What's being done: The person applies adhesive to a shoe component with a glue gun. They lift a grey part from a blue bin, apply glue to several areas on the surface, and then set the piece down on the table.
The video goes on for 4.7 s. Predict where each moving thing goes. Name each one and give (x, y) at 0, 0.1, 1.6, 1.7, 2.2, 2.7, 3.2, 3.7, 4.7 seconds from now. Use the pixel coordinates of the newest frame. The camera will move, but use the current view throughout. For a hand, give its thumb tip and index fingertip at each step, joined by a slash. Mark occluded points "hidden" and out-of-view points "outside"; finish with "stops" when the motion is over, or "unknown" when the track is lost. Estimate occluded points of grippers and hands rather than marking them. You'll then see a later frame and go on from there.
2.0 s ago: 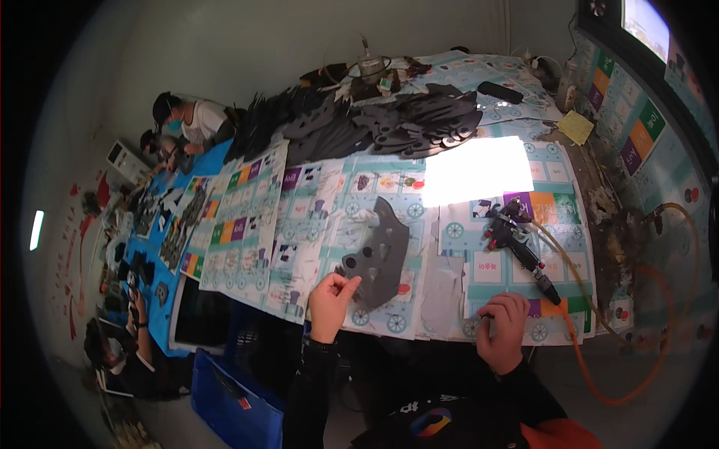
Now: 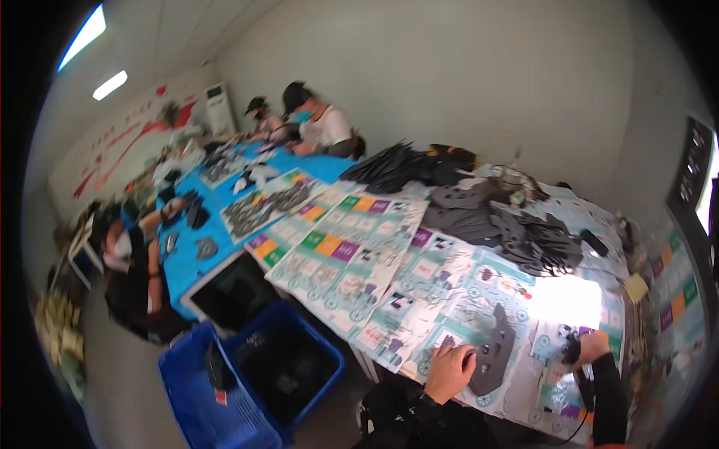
right hand: (570, 370)/(577, 353) (570, 371)/(575, 354) (572, 348)/(579, 341) (571, 349)/(579, 340) (575, 356)/(582, 343) (577, 364)/(587, 335) (578, 364)/(590, 333) (581, 362)/(592, 332) (584, 356)/(584, 338)

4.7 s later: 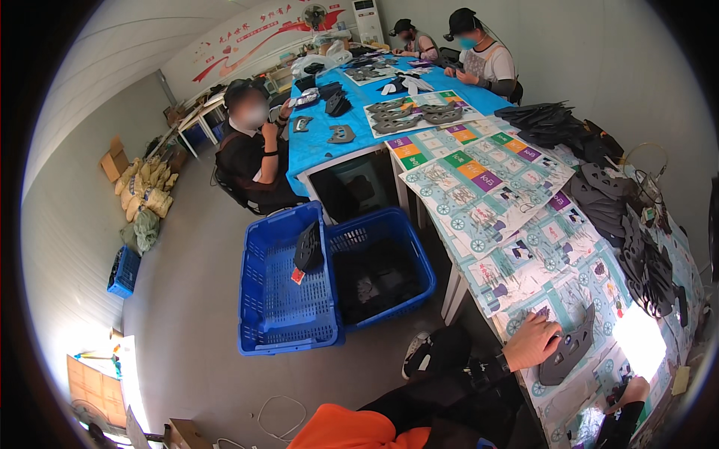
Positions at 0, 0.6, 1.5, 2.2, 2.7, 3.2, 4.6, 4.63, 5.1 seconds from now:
left hand: (558, 338)/(557, 331) (556, 338)/(555, 330) (553, 325)/(555, 301) (351, 280)/(352, 270) (478, 326)/(480, 335) (416, 417)/(439, 424) (536, 345)/(535, 345) (536, 347)/(535, 347) (534, 407)/(568, 365)
right hand: (617, 407)/(628, 389) (611, 409)/(630, 389) (608, 412)/(633, 390) (567, 419)/(574, 407) (554, 427)/(544, 428) outside (567, 423)/(558, 434) (568, 423)/(558, 434) (544, 428)/(582, 397)

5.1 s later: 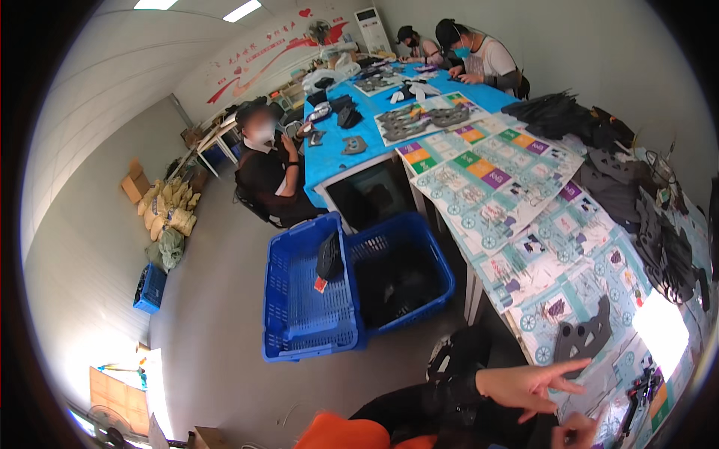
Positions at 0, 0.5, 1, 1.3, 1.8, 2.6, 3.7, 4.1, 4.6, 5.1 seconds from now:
left hand: (547, 404)/(582, 358) (561, 353)/(570, 344) (574, 317)/(577, 311) (573, 320)/(575, 315) (571, 314)/(573, 311) (568, 311)/(570, 310) (571, 316)/(572, 315) (567, 324)/(570, 313) (568, 343)/(572, 325) (571, 338)/(573, 328)
right hand: (559, 427)/(597, 393) (591, 413)/(595, 403) (587, 420)/(585, 416) (605, 413)/(608, 400) outside/(524, 440) (628, 416)/outside (583, 425)/(568, 435) (621, 408)/(627, 406) (618, 416)/(645, 403) (637, 408)/(651, 397)

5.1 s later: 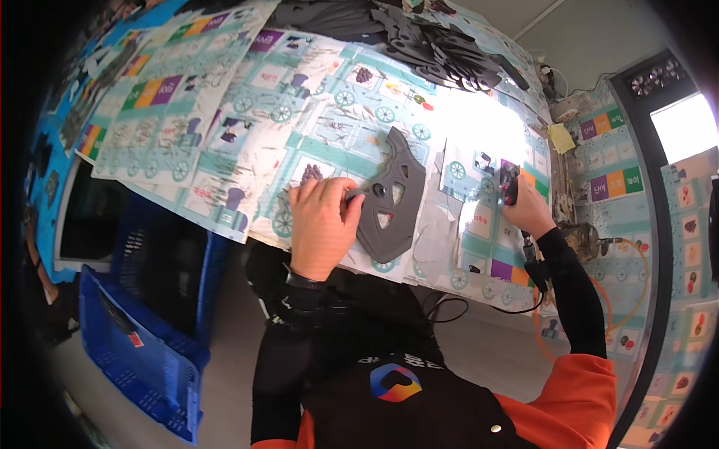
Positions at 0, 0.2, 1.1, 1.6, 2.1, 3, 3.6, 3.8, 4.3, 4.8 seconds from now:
black glue spray gun with hoses: (511, 187) (510, 172) (396, 201) (400, 199) (400, 200) (408, 220) (403, 218) (411, 226) (422, 229) (429, 212)
right hand: (505, 204)/(515, 186) (513, 197)/(507, 176) (442, 235)/(426, 222) (438, 234)/(424, 221) (434, 236)/(426, 226) (438, 251)/(429, 238) (439, 251)/(431, 238) (442, 259)/(431, 245) (450, 259)/(436, 240) (457, 246)/(447, 232)

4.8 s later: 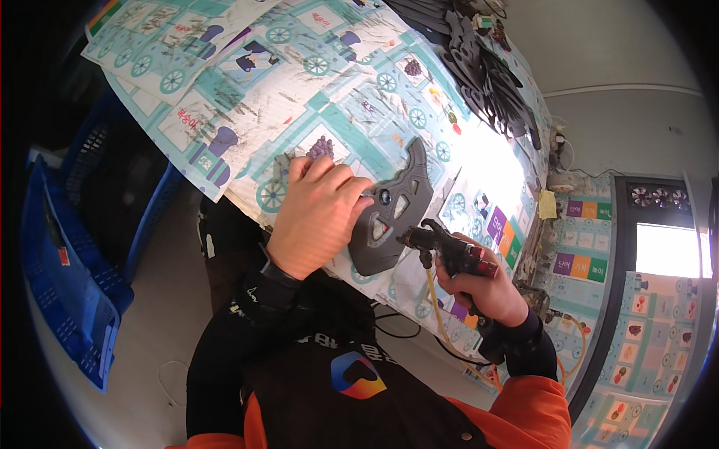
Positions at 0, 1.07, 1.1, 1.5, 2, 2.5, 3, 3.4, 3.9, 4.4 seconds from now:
black glue spray gun with hoses: (453, 251) (472, 222) (472, 222) (477, 210) (473, 203) (469, 214) (465, 219) (461, 218) (453, 238) (448, 243)
right hand: (446, 282)/(440, 265) (466, 254)/(459, 238) (466, 253)/(459, 237) (468, 245)/(463, 234) (466, 238)/(459, 222) (462, 251)/(461, 247) (460, 253)/(454, 236) (455, 254)/(449, 235) (447, 272)/(442, 253) (438, 274)/(435, 256)

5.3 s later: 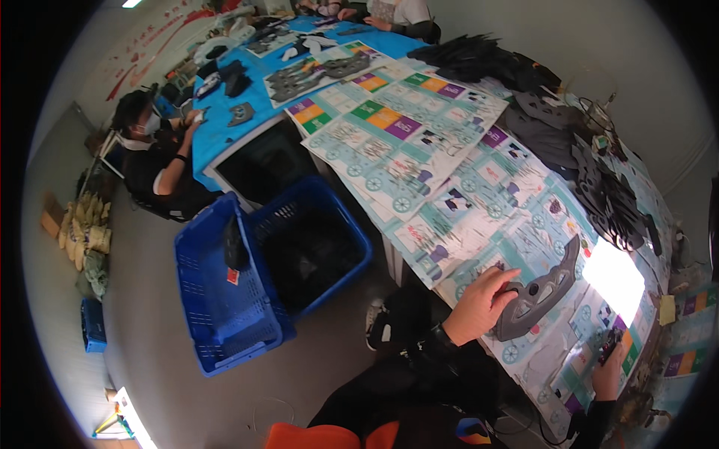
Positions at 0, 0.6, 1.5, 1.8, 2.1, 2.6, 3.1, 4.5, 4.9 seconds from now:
grey shoe upper piece with cutouts: (541, 295) (364, 152) (355, 143) stops
left hand: (513, 295)/(518, 272) (329, 135)/(330, 135) (375, 375)/(377, 372) (372, 378)/(373, 376) (369, 379)/(370, 377) (364, 387)/(364, 386) (358, 397)/(357, 396) (385, 353)/(366, 325) (392, 369)/(359, 340)
right hand: (601, 361)/(621, 340) (550, 418)/(545, 412) (504, 395)/(507, 392) (488, 396)/(488, 397) (476, 393)/(475, 393) (473, 394)/(472, 394) (476, 403)/(476, 403) (560, 386)/(562, 378) (545, 396)/(548, 400)

